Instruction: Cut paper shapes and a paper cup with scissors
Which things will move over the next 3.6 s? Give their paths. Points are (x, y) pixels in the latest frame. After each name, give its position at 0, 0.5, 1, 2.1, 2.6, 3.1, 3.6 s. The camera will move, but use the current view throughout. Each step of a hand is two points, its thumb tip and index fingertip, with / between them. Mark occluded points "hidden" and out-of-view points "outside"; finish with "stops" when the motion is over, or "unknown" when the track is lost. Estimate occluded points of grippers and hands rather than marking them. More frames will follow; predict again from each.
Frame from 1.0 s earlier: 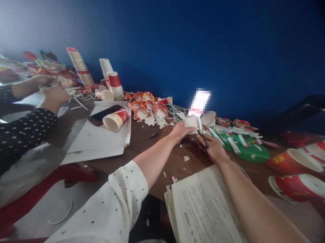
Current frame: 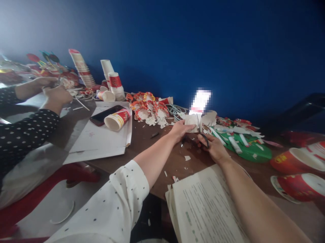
left hand: (198, 125)/(194, 123) (196, 123)/(193, 121) (197, 120)/(192, 120) (197, 123)/(193, 121) (196, 121)/(192, 119) stops
right hand: (197, 136)/(196, 140) (199, 136)/(194, 135) (199, 136)/(194, 136) (198, 136)/(194, 137) (198, 136)/(193, 135) stops

